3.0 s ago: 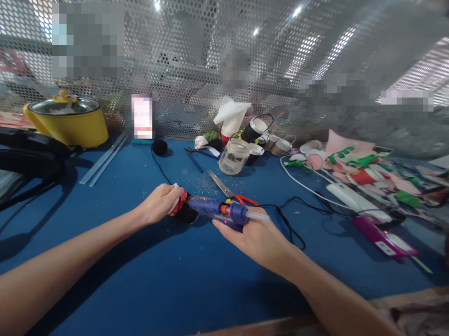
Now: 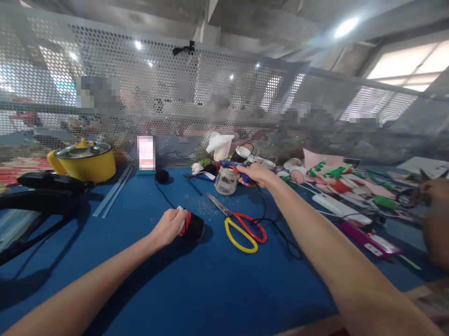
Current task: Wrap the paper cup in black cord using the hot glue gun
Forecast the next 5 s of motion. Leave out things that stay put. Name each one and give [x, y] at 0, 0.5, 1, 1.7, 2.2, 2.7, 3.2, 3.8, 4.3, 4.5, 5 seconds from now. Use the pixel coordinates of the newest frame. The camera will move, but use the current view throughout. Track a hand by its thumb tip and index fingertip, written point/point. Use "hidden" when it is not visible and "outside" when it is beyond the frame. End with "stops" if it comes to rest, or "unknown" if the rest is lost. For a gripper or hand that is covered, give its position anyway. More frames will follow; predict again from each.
paper cup with black wrapping and red band: [191, 225] [191, 224] [203, 230] [207, 237] [205, 237] [201, 235] [207, 233] [208, 232] [208, 233] [208, 233] [201, 221]
black cord: [165, 196] [165, 196] [177, 199] [181, 201] [193, 190] [194, 189] [191, 196] [189, 199] [187, 200] [187, 199] [179, 197]
left hand: [188, 210]/[181, 225] [189, 210]/[182, 224] [200, 220]/[190, 237] [207, 226]/[194, 240] [205, 218]/[197, 235] [197, 216]/[195, 229] [202, 217]/[195, 234] [202, 220]/[191, 238] [201, 222]/[189, 241] [200, 224]/[188, 241] [196, 215]/[191, 231]
right hand: [236, 167]/[238, 174] [236, 166]/[241, 174] [197, 197]/[193, 221] [201, 201]/[198, 215] [207, 200]/[205, 205] [210, 195]/[210, 203] [205, 199]/[207, 207] [202, 206]/[205, 215] [200, 209]/[205, 217] [199, 210]/[203, 218] [208, 231]/[197, 218]

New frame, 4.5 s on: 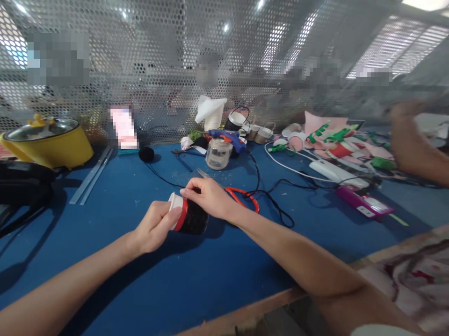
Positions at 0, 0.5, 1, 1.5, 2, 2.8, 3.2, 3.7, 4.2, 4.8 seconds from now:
blue hot glue gun: [232, 138] [232, 138] [232, 138] [230, 139] [232, 124] [209, 204] [209, 207] [208, 214] [205, 218] [209, 202]
paper cup with black wrapping and red band: [189, 216] [181, 203] [182, 210] [179, 209] [178, 208] [175, 209] stops
black cord: [165, 180] [149, 178] stops
left hand: [180, 206]/[167, 227] [174, 197]/[171, 214] [181, 196]/[178, 208] [177, 195]/[169, 210] [173, 193]/[168, 208] stops
right hand: [181, 191]/[186, 198] [188, 214]/[178, 200] [184, 225]/[181, 197] [227, 136]/[231, 146] [225, 143]/[226, 141] [204, 215]/[214, 220] [204, 217]/[215, 222] [205, 222]/[213, 223] [203, 225]/[211, 228] [205, 212]/[210, 213]

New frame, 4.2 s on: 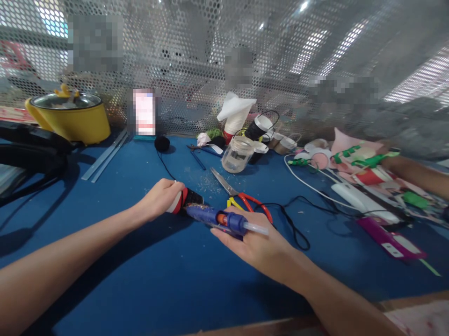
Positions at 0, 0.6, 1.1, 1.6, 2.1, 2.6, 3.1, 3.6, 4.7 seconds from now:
blue hot glue gun: [220, 219] [226, 204] [229, 198] [230, 195] [231, 201] [229, 203] [229, 191] [228, 203] [253, 139]
right hand: [216, 227]/[223, 231] [220, 213]/[223, 214] [220, 210]/[225, 215] [223, 207]/[227, 217] [222, 212]/[226, 219] [221, 216]/[225, 223] [221, 204]/[231, 217] [220, 214]/[224, 219] [248, 132]/[248, 141]

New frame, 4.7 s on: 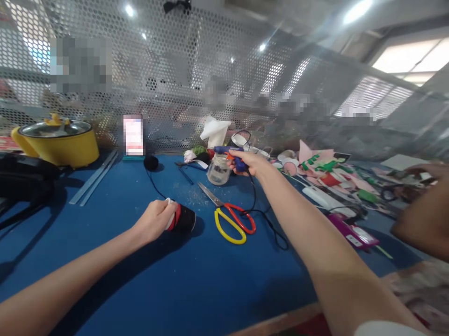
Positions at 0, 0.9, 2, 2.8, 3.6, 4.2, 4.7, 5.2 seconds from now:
paper cup with black wrapping and red band: [181, 218] [195, 230] [196, 232] [197, 231] [183, 215] [181, 212] [182, 209] [183, 215]
black cord: [155, 186] [173, 190] [184, 184] [183, 188] [163, 186] stops
left hand: [177, 203]/[168, 217] [192, 223]/[181, 239] [193, 215]/[185, 233] [193, 219]/[178, 237] [177, 200]/[176, 207] [174, 196]/[174, 202] [175, 193]/[177, 208] [178, 191]/[182, 205]
right hand: [228, 151]/[229, 158] [181, 201]/[172, 211] [194, 193]/[197, 200] [190, 201]/[194, 210] [199, 187]/[191, 194] [180, 225]/[185, 193] [192, 204]/[187, 195] [193, 229]/[192, 202]

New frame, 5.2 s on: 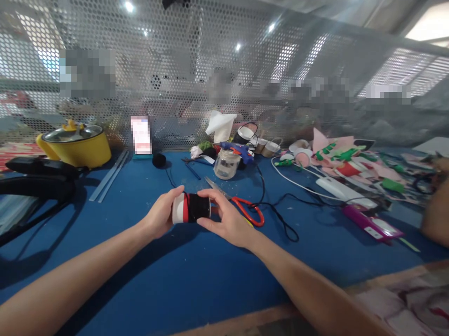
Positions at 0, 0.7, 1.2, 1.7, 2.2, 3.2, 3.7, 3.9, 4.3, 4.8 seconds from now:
blue hot glue gun: [239, 150] [239, 150] [238, 149] [241, 164] [216, 203] [215, 206] [215, 208] stops
left hand: [185, 186]/[189, 199] [188, 194]/[185, 208] [185, 195]/[184, 208] [182, 193]/[179, 205] stops
right hand: [200, 221]/[199, 196] [244, 151]/[245, 152] [237, 151]/[241, 156] [237, 179]/[231, 177] [211, 214]/[215, 220] [211, 217]/[222, 225] [211, 218]/[224, 231] [211, 219]/[225, 232] [211, 220]/[224, 232] [211, 220]/[222, 230]

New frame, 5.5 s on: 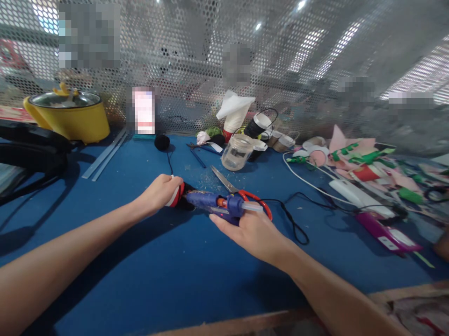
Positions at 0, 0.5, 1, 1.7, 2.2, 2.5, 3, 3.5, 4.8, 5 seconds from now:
blue hot glue gun: [218, 204] [217, 207] [218, 204] [223, 192] [225, 189] [226, 190] [226, 189] [225, 190] [225, 194] hidden
right hand: [214, 214]/[217, 215] [214, 216]/[219, 221] [214, 216]/[219, 220] [217, 203]/[217, 209] [219, 201]/[225, 212] [220, 202]/[226, 214] [220, 200]/[225, 213] [220, 202]/[225, 214] [219, 207]/[226, 219] unknown

